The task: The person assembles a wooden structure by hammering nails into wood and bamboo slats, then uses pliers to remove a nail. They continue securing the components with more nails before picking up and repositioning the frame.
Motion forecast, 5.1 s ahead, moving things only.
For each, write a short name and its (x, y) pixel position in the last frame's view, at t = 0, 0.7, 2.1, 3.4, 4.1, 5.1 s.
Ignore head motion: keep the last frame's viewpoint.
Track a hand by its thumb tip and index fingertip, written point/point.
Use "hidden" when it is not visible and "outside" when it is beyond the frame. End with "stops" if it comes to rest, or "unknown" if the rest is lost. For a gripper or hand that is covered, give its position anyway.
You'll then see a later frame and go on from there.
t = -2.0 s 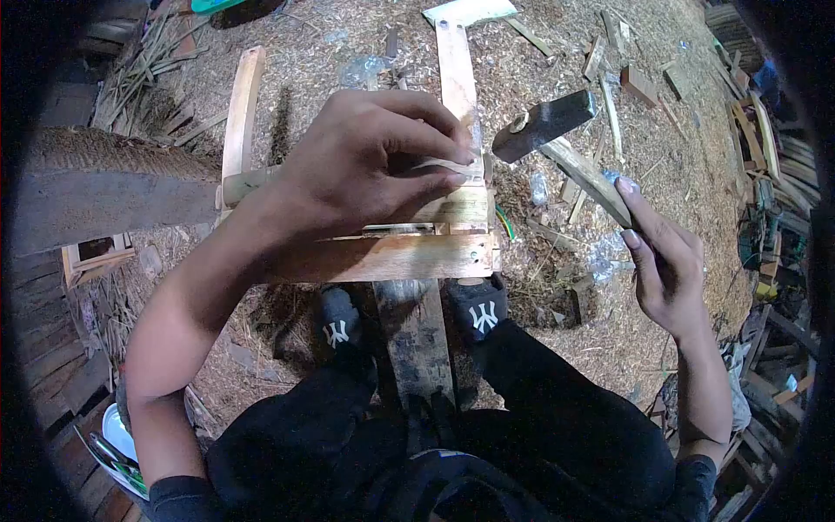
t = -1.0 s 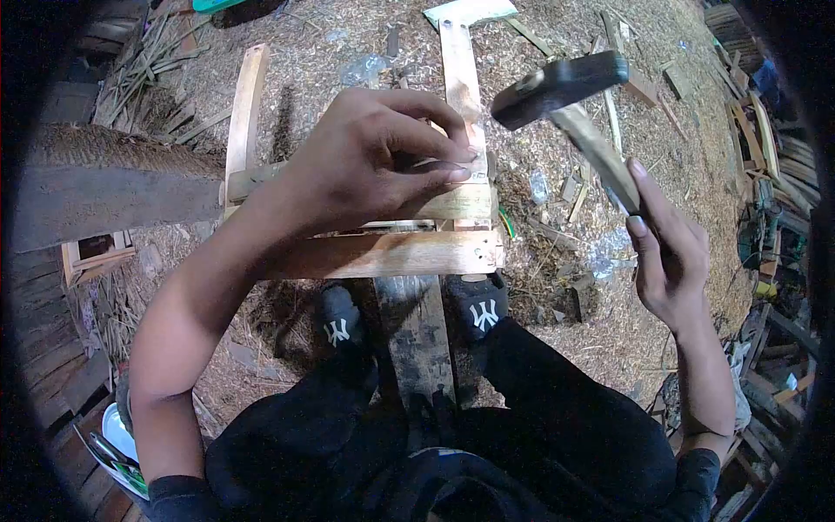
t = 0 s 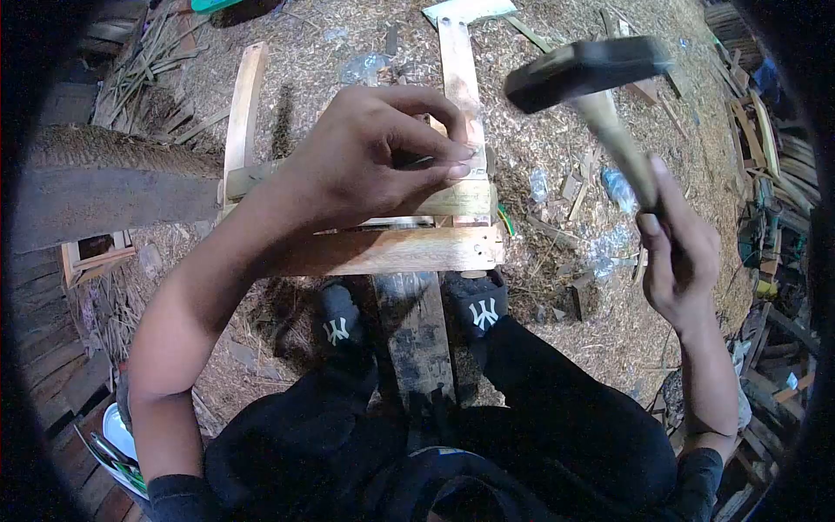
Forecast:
hammer with wooden handle: (608, 128) (572, 153) (565, 155) (573, 139) (544, 153) (570, 136)
left hand: (450, 174)/(459, 157) (460, 180)/(458, 169) (453, 177)/(453, 157) (417, 172)/(436, 141) (430, 169)/(442, 148) (434, 172)/(437, 151)
right hand: (639, 212)/(639, 157) (624, 236)/(605, 186) (620, 225)/(605, 170) (637, 215)/(616, 161) (634, 222)/(605, 166) (658, 195)/(664, 140)

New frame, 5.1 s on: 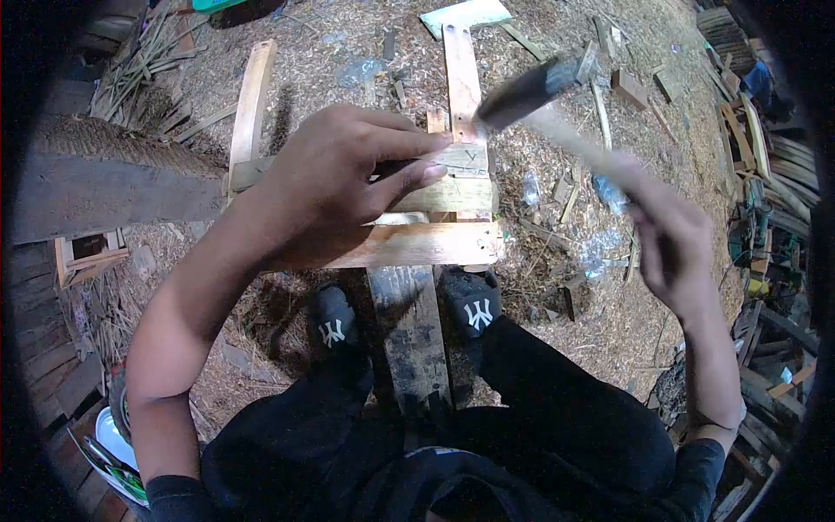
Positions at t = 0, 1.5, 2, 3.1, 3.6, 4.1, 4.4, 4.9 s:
hammer with wooden handle: (566, 137) (612, 118) (594, 129) (529, 179) (545, 156) (478, 103) (471, 97) (481, 92)
wooden frame with bamboo slats: (389, 214) (390, 215) (393, 209) (391, 206) (385, 210) (348, 202) (333, 208) (331, 206)
left hand: (438, 170)/(440, 151) (436, 175)/(442, 155) (421, 171)/(427, 146) (432, 168)/(431, 151) (427, 166)/(425, 153) (353, 130)/(386, 112) (239, 177)/(249, 139) (241, 202)/(248, 164)
right hand: (649, 192)/(654, 140) (638, 206)/(622, 154) (638, 202)/(637, 150) (614, 231)/(583, 189) (600, 214)/(586, 166) (453, 177)/(482, 150) (456, 175)/(474, 145) (471, 174)/(506, 127)

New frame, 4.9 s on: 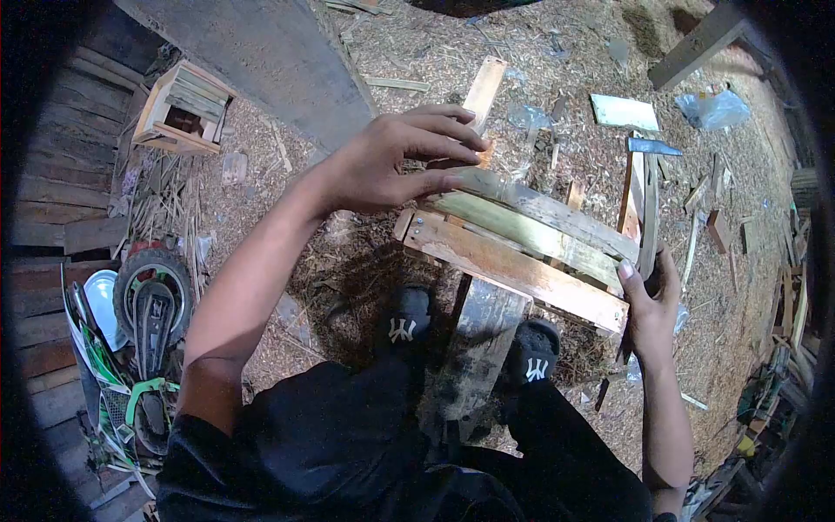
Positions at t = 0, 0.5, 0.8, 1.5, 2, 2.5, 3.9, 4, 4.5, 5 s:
hammer with wooden handle: (650, 206) (656, 204) (668, 202) (672, 212) (671, 208) (668, 207) (616, 289) (613, 290) (608, 319) (608, 319)
wooden frame with bamboo slats: (519, 232) (525, 231) (530, 234) (541, 240) (539, 238) (538, 233) (495, 211) (495, 212) (536, 237) (536, 237)
left hand: (451, 183)/(478, 158) (453, 172)/(466, 138) (459, 177)/(466, 147) (462, 175)/(473, 172) (462, 176)/(445, 149) (461, 169)/(466, 151) (393, 201)/(396, 182) (390, 204)/(393, 182) (379, 191)/(382, 173) (653, 187)/(695, 166)
right hand: (623, 263)/(649, 238) (629, 256)/(639, 235) (637, 243)/(640, 235) (645, 246)/(644, 238) (645, 244)/(642, 237) (644, 239)/(639, 232) (611, 304)/(613, 304) (612, 309)/(615, 306) (660, 345)/(683, 323) (705, 376)/(726, 362)

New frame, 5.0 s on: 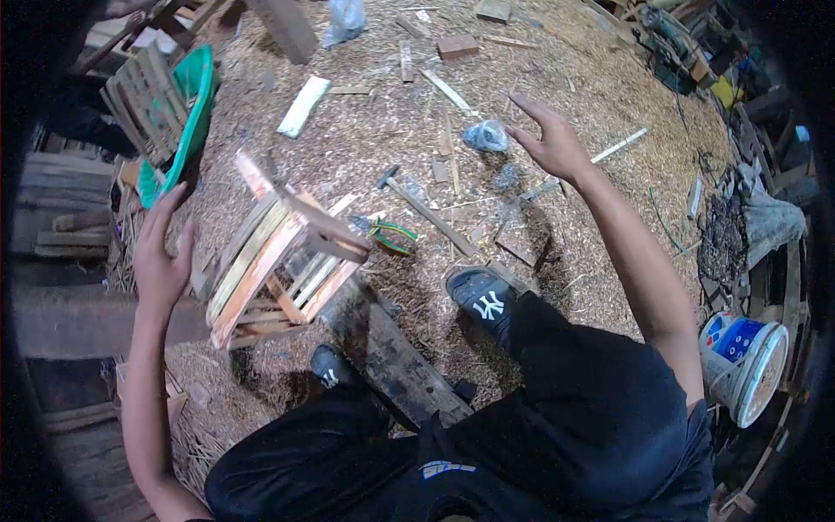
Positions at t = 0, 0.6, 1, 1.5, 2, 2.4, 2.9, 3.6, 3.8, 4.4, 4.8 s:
small metal nail: hidden hidden hidden hidden (312, 128) (201, 246) (188, 290) (193, 305) stops
left hand: (185, 221)/(179, 188) (363, 107)/(374, 77) (340, 115)/(349, 87) (312, 133)/(318, 101) (197, 212)/(186, 175) (170, 299)/(156, 278) (191, 295)/(203, 281) (200, 302)/(208, 291) (203, 300)/(209, 287) (198, 308)/(198, 295) (203, 313)/(199, 302)
right hand: (509, 130)/(511, 94) (500, 137)/(493, 131) (490, 134)/(488, 131) (492, 120)/(494, 118) (317, 124)/(314, 119) (201, 243)/(205, 238) (188, 286)/(191, 283) (195, 299)/(193, 295) (195, 299)/(195, 295) (195, 304)/(193, 299) (196, 303)/(192, 303)

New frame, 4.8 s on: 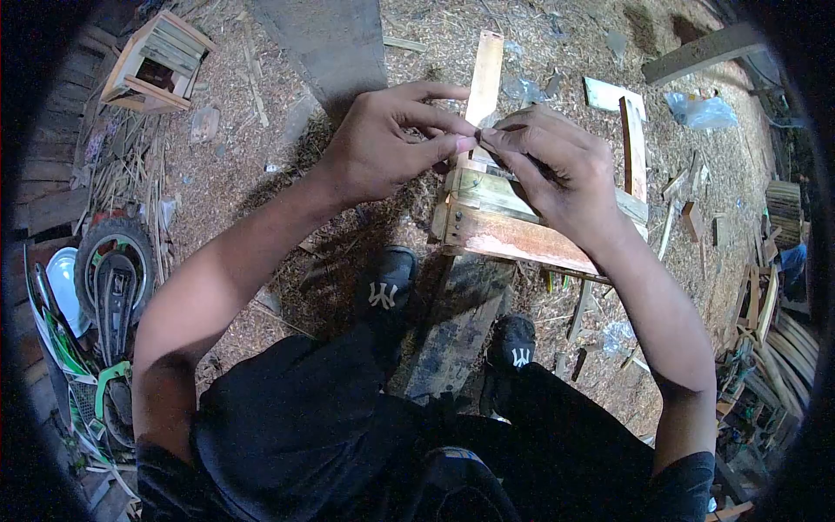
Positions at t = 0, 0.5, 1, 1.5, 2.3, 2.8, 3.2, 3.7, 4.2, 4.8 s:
hammer with wooden handle: (581, 308) (581, 308) (581, 308) (581, 308) (581, 308) (586, 278) (605, 270) (715, 230) (597, 173) (553, 150)
small metal nail: (478, 136) (479, 140) (480, 140) (461, 137) (436, 133) (423, 131) (451, 137) (490, 149) stops
left hand: (457, 148)/(470, 129) (462, 151)/(470, 139) (461, 149)/(476, 140) (460, 148)/(470, 136) (418, 138)/(435, 129) (403, 138)/(419, 123) (445, 151)/(455, 133) (475, 158)/(480, 145) (482, 164)/(488, 148) (471, 166)/(486, 148)
right hand: (499, 150)/(499, 142) (498, 154)/(504, 147) (497, 152)/(500, 145) (613, 144)/(606, 117) (618, 265)/(615, 260) (586, 267)/(595, 259) (601, 259)/(601, 259) (709, 237)/(705, 222) (625, 219)/(611, 166) (592, 222)/(572, 151)

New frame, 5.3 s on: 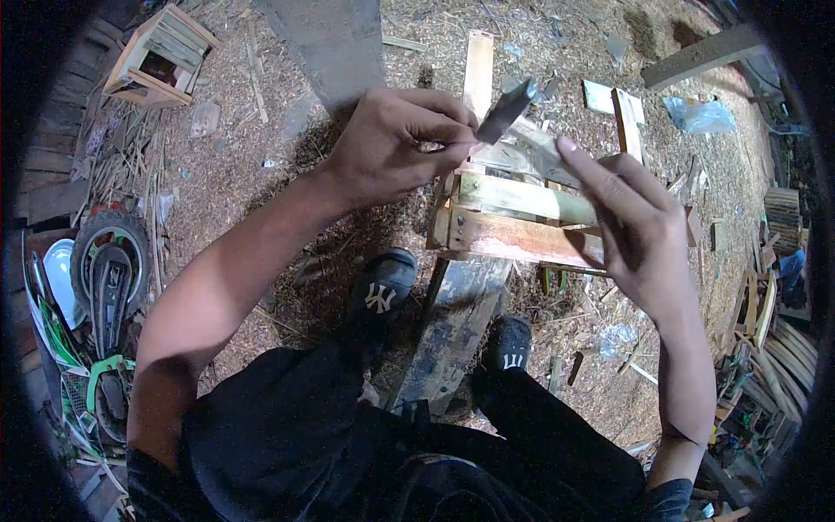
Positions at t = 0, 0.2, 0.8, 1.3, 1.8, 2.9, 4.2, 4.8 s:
hammer with wooden handle: (543, 141) (539, 140) (548, 141) (546, 143) (544, 146) (678, 210) (571, 141) (603, 117)
wooden frame with bamboo slats: (538, 206) (538, 206) (538, 206) (538, 206) (538, 206) (554, 208) (567, 211) (567, 211)
small metal nail: (478, 142) (479, 142) (483, 142) hidden hidden (510, 134) stops
left hand: (465, 155)/(476, 142) (461, 157)/(474, 141) (466, 155)/(475, 139) (465, 156)/(475, 139) (463, 156)/(473, 147) (497, 143)/(505, 135) (485, 145)/(501, 133) (487, 144)/(502, 131)
right hand: (597, 212)/(562, 144) (600, 213)/(564, 143) (600, 212)/(569, 146) (606, 209)/(570, 144) (599, 210)/(566, 146) (666, 198)/(659, 204) (621, 195)/(601, 135) (622, 188)/(614, 123)

